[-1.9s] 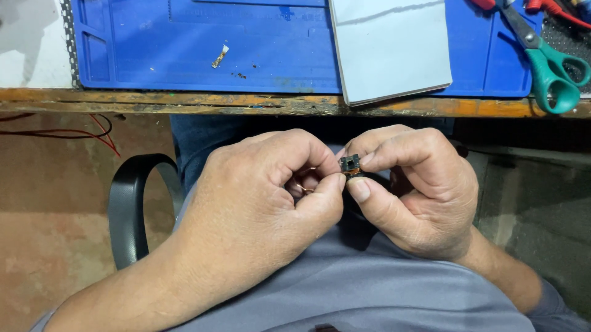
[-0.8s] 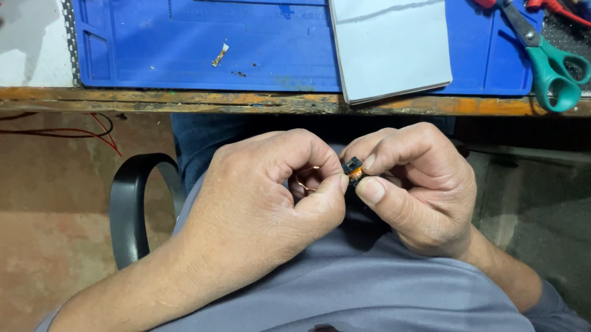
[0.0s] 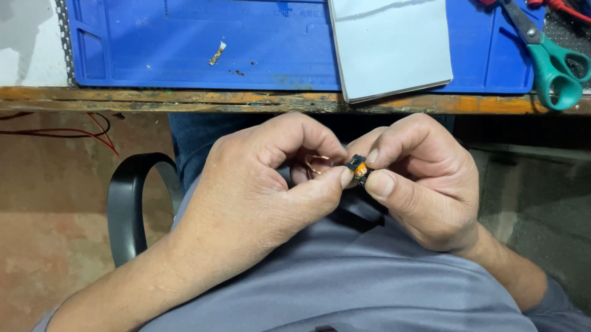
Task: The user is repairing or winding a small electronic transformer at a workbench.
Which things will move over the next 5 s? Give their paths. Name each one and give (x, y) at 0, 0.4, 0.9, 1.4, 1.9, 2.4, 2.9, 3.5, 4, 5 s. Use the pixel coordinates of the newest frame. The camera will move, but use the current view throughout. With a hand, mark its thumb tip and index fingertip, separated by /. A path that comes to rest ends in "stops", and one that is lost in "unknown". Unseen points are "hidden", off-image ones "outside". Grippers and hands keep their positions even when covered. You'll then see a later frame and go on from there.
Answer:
small black transformer bobbin with copper wire: (357, 169) (352, 170) (345, 168) (346, 170) (347, 172) (353, 159) (354, 160) (358, 167) (354, 163) (359, 164)
left hand: (341, 177)/(342, 171) (335, 177)/(348, 166) (331, 178)/(339, 168) (331, 179)/(338, 162) (332, 181)/(336, 166) (341, 165)/(331, 164) (334, 175)/(326, 186) (350, 171)/(336, 184) (333, 171)/(329, 179) (341, 169)/(335, 186)
right hand: (373, 180)/(376, 162) (370, 199)/(371, 156) (349, 185)/(358, 165) (349, 189)/(366, 170) (369, 198)/(377, 158) (355, 177)/(361, 151) (359, 177)/(370, 152) (373, 178)/(365, 163) (346, 185)/(349, 158) (371, 179)/(348, 165)

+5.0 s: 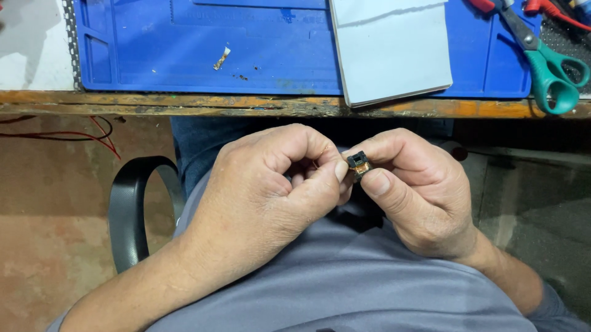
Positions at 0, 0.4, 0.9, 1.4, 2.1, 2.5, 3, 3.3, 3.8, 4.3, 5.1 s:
small black transformer bobbin with copper wire: (358, 164) (353, 161) (349, 159) (345, 176) (345, 181) (345, 179) (346, 180) (350, 180) (356, 177) (349, 168) (342, 171)
left hand: (340, 169)/(335, 186) (336, 162)/(325, 169) (334, 162)/(340, 132) (330, 175)/(340, 162) (327, 180)/(340, 167) (333, 179)/(341, 164) (333, 180)/(343, 164) (332, 182)/(341, 161) (346, 178)/(352, 166) (323, 166)/(331, 157) (325, 172)/(337, 146)
right hand: (371, 178)/(348, 165) (365, 171)/(336, 157) (354, 177)/(329, 157) (352, 195)/(368, 145) (348, 200)/(358, 182) (350, 194)/(361, 174) (348, 193)/(361, 174) (375, 190)/(362, 154) (354, 182)/(343, 173) (349, 182)/(344, 154) (339, 189)/(343, 159)

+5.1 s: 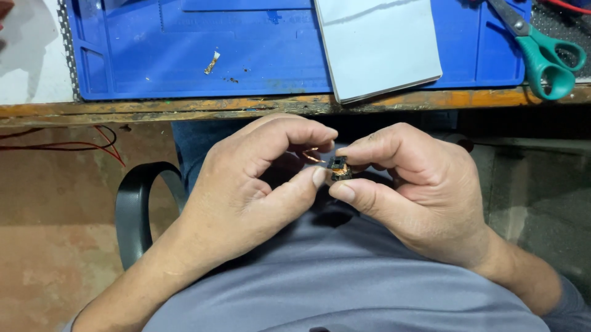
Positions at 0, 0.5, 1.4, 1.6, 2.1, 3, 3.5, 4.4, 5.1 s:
small black transformer bobbin with copper wire: (340, 169) (340, 181) (343, 172) (341, 168) (340, 175) (340, 175) stops
left hand: (321, 170)/(332, 144) (330, 187)/(340, 158) (328, 177)/(336, 155) (322, 169)/(331, 149) (325, 174)/(334, 161) (326, 180)/(329, 160) (328, 183)/(332, 169) (327, 180)/(337, 165) (335, 182)/(342, 162)
right hand: (337, 188)/(340, 157) (326, 213)/(350, 168) (345, 191)/(353, 164) (350, 184)/(345, 162) (341, 194)/(358, 156) (330, 195)/(357, 170) (330, 208)/(350, 173) (330, 198)/(342, 177) (336, 192)/(346, 179)

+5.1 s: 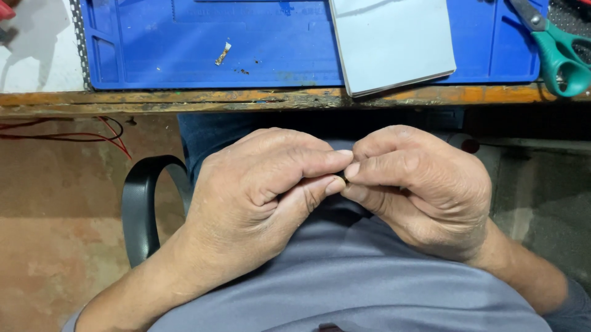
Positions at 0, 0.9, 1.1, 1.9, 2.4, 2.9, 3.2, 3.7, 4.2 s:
small black transformer bobbin with copper wire: (343, 176) (358, 175) (358, 180) (352, 163) (352, 148) (352, 148) (346, 154) (350, 159) (351, 166)
left hand: (340, 179)/(348, 159) (336, 179)/(365, 186) (340, 183)/(359, 195) (338, 179)/(327, 175) (337, 180)/(342, 178) (329, 188)/(330, 194) (327, 189)/(325, 197) (329, 191)/(330, 196) (329, 185)/(332, 188)
right hand: (342, 190)/(352, 176) (359, 183)/(349, 158) (354, 188)/(350, 158) (365, 171)/(374, 138) (351, 166)/(382, 138) (344, 161)/(379, 153) (339, 161)/(368, 154) (352, 174)/(399, 146) (367, 167)/(386, 142)

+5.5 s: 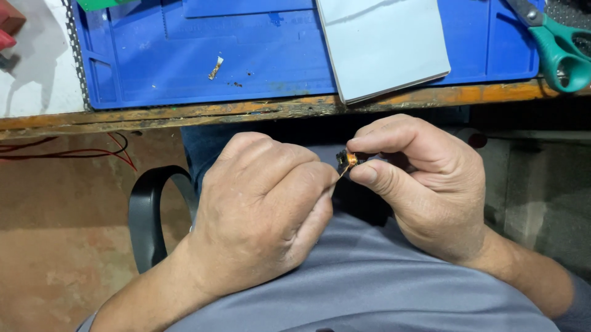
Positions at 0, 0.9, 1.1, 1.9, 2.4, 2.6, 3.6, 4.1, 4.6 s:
small black transformer bobbin with copper wire: (347, 160) (350, 159) (349, 159) (344, 182) (345, 185) (344, 185) (349, 183) (347, 179) (353, 176)
left hand: (331, 179)/(328, 179) (340, 177)/(339, 175) (336, 175)/(331, 175) (328, 183)/(327, 181) (319, 183)/(324, 185) (317, 183)/(320, 187) (328, 197)/(330, 199) (325, 193)/(319, 198) (332, 180)/(323, 192)
right hand: (354, 169)/(357, 147) (360, 167)/(361, 146) (356, 170)/(360, 148) (342, 202)/(356, 183) (344, 205)/(359, 188) (345, 205)/(357, 183) (357, 198)/(363, 175) (356, 193)/(362, 175) (362, 187)/(366, 164)

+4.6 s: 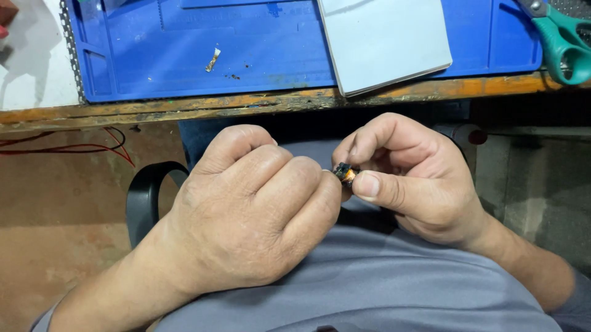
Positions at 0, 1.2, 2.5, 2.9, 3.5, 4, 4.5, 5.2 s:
small black transformer bobbin with copper wire: (346, 173) (342, 165) (341, 149) (345, 143) (344, 149) (341, 152) (334, 150) (341, 164)
left hand: (323, 179)/(315, 191) (314, 172)/(312, 176) (318, 165)/(328, 166) (318, 161)/(328, 160) (327, 157)/(325, 159) (324, 158)/(330, 146) (317, 153)/(326, 141) (329, 168)/(324, 170)
right hand: (356, 184)/(360, 160) (346, 184)/(349, 158) (349, 159)/(346, 134) (355, 152)/(352, 127) (361, 148)/(344, 131) (361, 148)/(345, 140) (357, 157)/(343, 145) (352, 164)/(340, 172)

